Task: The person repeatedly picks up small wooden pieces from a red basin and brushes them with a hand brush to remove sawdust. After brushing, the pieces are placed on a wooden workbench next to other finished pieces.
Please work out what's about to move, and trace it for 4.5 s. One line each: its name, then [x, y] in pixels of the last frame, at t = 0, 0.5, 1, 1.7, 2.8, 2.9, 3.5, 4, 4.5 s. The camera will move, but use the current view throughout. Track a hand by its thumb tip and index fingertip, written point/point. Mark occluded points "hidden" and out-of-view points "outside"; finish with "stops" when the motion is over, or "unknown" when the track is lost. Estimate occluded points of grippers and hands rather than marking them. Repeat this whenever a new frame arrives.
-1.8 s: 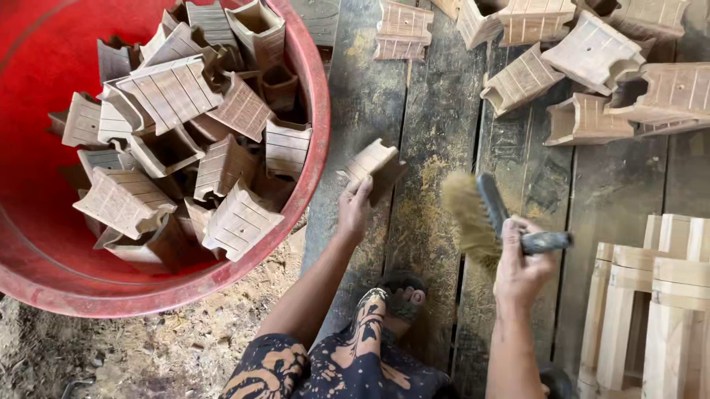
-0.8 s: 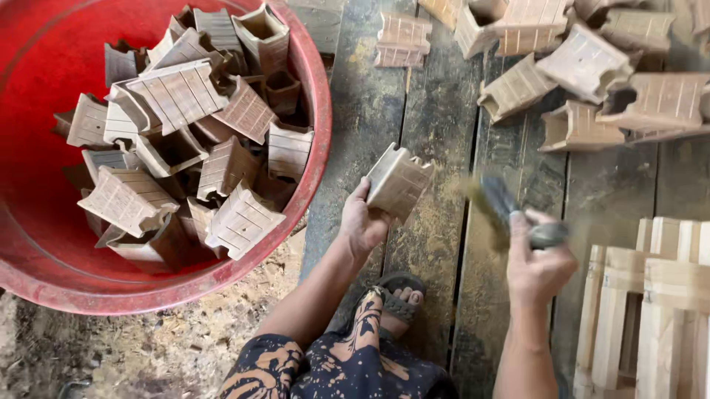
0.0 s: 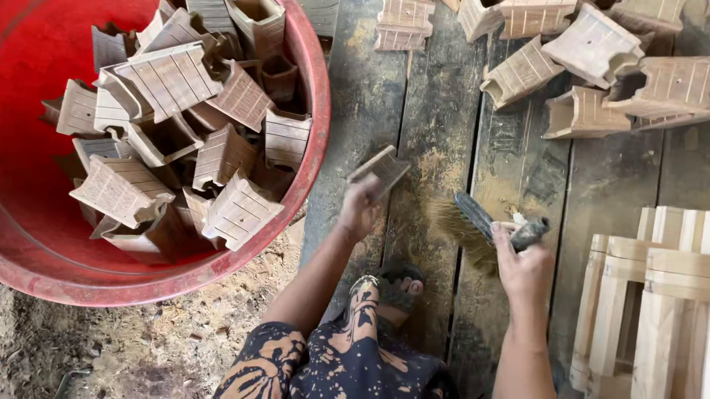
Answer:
hand brush with dark handle: [483, 224] [504, 201] [450, 207] [476, 225] [458, 208] [501, 209] [480, 218] [462, 218] [506, 218]
hollow grooved wooden piece: [379, 173] [395, 177] [400, 171] [387, 164] [424, 181] [411, 178] [435, 206] [409, 205] [402, 203]
left hand: [373, 177]/[370, 170] [373, 169]/[380, 175] [373, 169]/[386, 170] [370, 166]/[374, 161] [420, 208]/[411, 181] [412, 207]/[405, 181] [419, 206]/[410, 184] [419, 222]/[396, 162] [416, 220]/[400, 167]
right hand: [492, 232]/[497, 233] [511, 216]/[513, 208] [458, 226]/[467, 218] [480, 228]/[493, 237] [481, 219]/[491, 219] [510, 219]/[517, 220] [487, 222]/[490, 220] [499, 234]/[499, 220] [520, 231]/[522, 221]

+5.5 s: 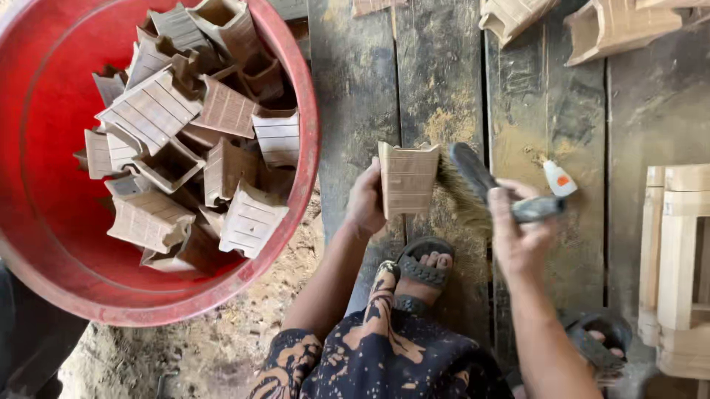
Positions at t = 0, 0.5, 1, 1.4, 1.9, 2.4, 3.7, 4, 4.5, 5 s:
hand brush with dark handle: [483, 188] [476, 193] [475, 186] [554, 195] [565, 185] [549, 183] [513, 178] [513, 181] [482, 186] [520, 173]
hollow grooved wooden piece: [408, 180] [398, 195] [386, 163] [281, 122] [256, 47] [262, 85] stops
hollow grooved wooden piece: [377, 6] [377, 6] [377, 6] [377, 6] [377, 6] outside [409, 140] [410, 142] [415, 140] [407, 161]
left hand: [370, 158]/[395, 147] [373, 172]/[404, 160] [356, 156]/[389, 148] [243, 120]/[252, 101] [210, 11]/[150, 31] outside [363, 135]/[403, 122] [355, 150]/[411, 128] [382, 153]/[412, 146] [377, 161]/[389, 159]
right hand: [493, 195]/[497, 191] [524, 187]/[519, 178] [502, 201]/[503, 187] [578, 190]/[578, 195] [603, 182]/[597, 189] [580, 180]/[585, 179] [520, 187]/[529, 176] [520, 192]/[526, 185] [503, 186]/[508, 183] [526, 186]/[534, 180]

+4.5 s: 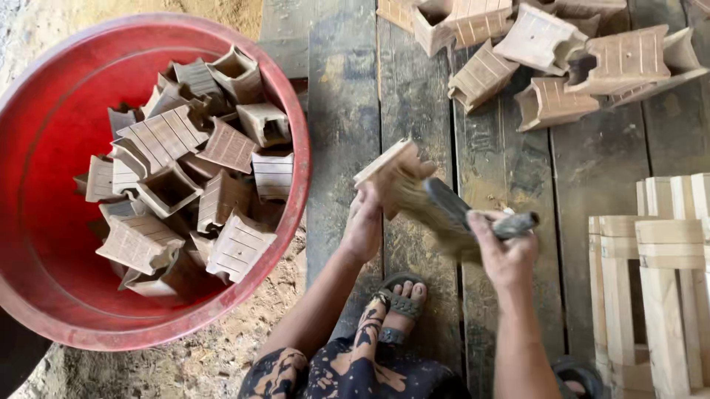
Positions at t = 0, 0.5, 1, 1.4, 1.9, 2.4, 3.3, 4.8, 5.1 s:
hand brush with dark handle: [449, 216] [480, 207] [457, 227] [492, 224] [459, 221] [419, 219] [449, 209] [460, 212] [452, 204]
hollow grooved wooden piece: [394, 175] [388, 196] [375, 184] [384, 215] [378, 201] [385, 192] [382, 191] [377, 183] [379, 186]
left hand: [365, 184]/[391, 180] [362, 194]/[373, 194] [357, 187]/[366, 185] [350, 217]/[378, 223] [356, 205]/[367, 204] [365, 200]/[373, 197] [364, 199]/[372, 194] [362, 191]/[375, 188] [358, 195]/[381, 190]
right hand: [466, 217]/[470, 215] [485, 218]/[492, 214] [464, 231]/[472, 232] [505, 224]/[509, 225] [465, 220]/[472, 223] [437, 225]/[445, 226] [464, 215]/[469, 215] [478, 217]/[489, 223] [463, 209]/[468, 212]

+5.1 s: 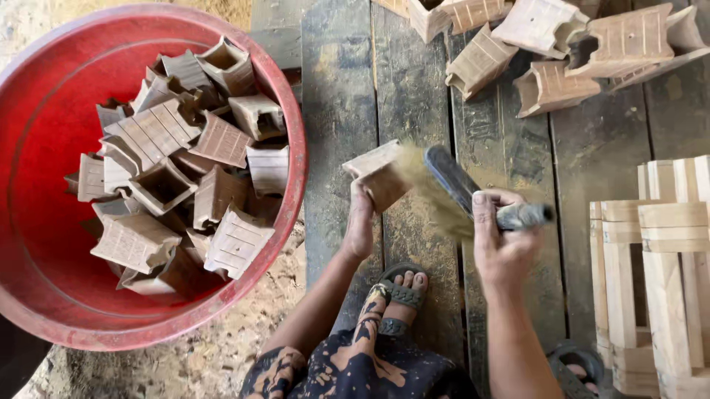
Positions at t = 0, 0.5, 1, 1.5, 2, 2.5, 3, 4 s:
hand brush with dark handle: [455, 192] [456, 214] [443, 188] [450, 193] [409, 206] [473, 183] [423, 205] [438, 204]
hollow grooved wooden piece: [379, 175] [381, 170] [385, 200] [382, 181] [385, 169] [379, 170] [386, 164] [378, 182]
left hand: [358, 185]/[381, 179] [380, 199]/[384, 186] [352, 195]/[376, 199] [360, 182]/[368, 183] [359, 179]/[364, 177] [379, 188]/[369, 170] [352, 175]/[378, 163] [363, 187]/[370, 181]
right hand: [466, 197]/[471, 200] [465, 224]/[478, 222] [456, 196]/[462, 195] [459, 197]/[467, 200] [439, 212]/[444, 210] [479, 186]/[492, 192] [441, 205]/[453, 211] [448, 202]/[458, 205]

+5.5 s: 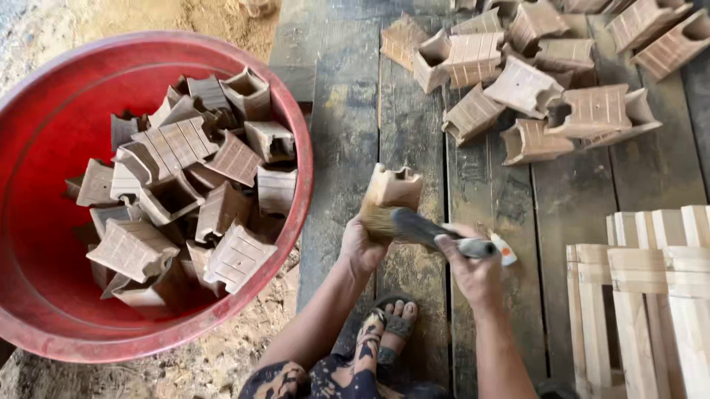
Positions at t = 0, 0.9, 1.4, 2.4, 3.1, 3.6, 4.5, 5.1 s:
hand brush with dark handle: [416, 227] [476, 211] [471, 208] [479, 222] [448, 233] [488, 216] [443, 238] [431, 235]
hollow grooved wooden piece: [393, 194] [428, 229] [397, 219] [388, 213] [395, 219] [382, 219] stops
left hand: [364, 203]/[376, 203] [405, 232]/[410, 229] [421, 243]/[375, 190] [361, 206]/[393, 200] [389, 221]/[381, 191] [362, 209]/[388, 208] [372, 210]/[367, 190] [359, 212]/[391, 207]
right hand: [444, 236]/[448, 232] [502, 198]/[505, 215] [478, 230]/[482, 214] [496, 228]/[502, 223] [456, 249]/[462, 233] [506, 229]/[506, 224] [456, 245]/[459, 238] [486, 231]/[492, 228]

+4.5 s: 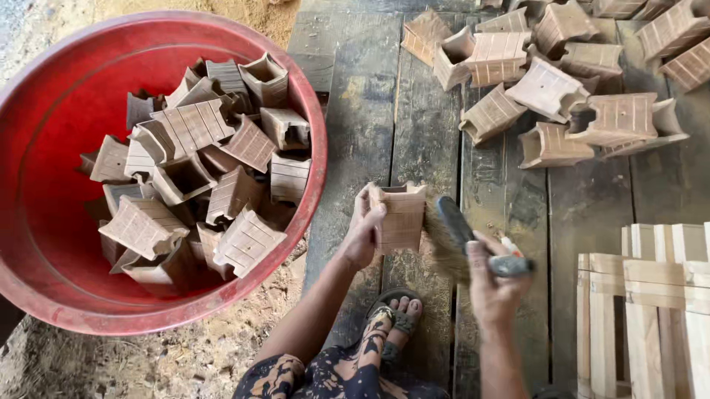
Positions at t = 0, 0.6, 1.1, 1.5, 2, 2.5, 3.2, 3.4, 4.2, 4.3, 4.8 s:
hand brush with dark handle: [457, 235] [443, 232] [509, 241] [472, 213] [545, 251] [526, 263] [542, 270] [539, 278] [463, 247] [465, 221] [425, 217]
hollow grooved wooden piece: [398, 216] [395, 213] [370, 199] [407, 216] [331, 191] [81, 174] hidden hidden [108, 185] stops
hollow grooved wooden piece: [491, 114] [491, 114] [491, 114] [491, 114] [491, 114] [491, 114] [491, 114] [494, 108] [389, 184] [388, 183] [393, 193]
left hand: [387, 202]/[381, 182] [372, 204]/[404, 201] [346, 179]/[373, 190] [423, 242]/[398, 193] [349, 221]/[310, 178] [94, 173]/[70, 198] [480, 124]/[466, 139] [492, 114]/[476, 120] [388, 204]/[382, 190] [385, 198]/[384, 186] [370, 197]/[393, 197]
right hand: [470, 243]/[473, 236] [501, 231]/[507, 228] [523, 243]/[527, 245] [499, 219]/[501, 216] [575, 244]/[574, 295] [552, 259]/[542, 267] [580, 269]/[568, 273] [573, 276]/[564, 276] [468, 251]/[475, 243] [481, 234]/[486, 232] [433, 226]/[439, 227]

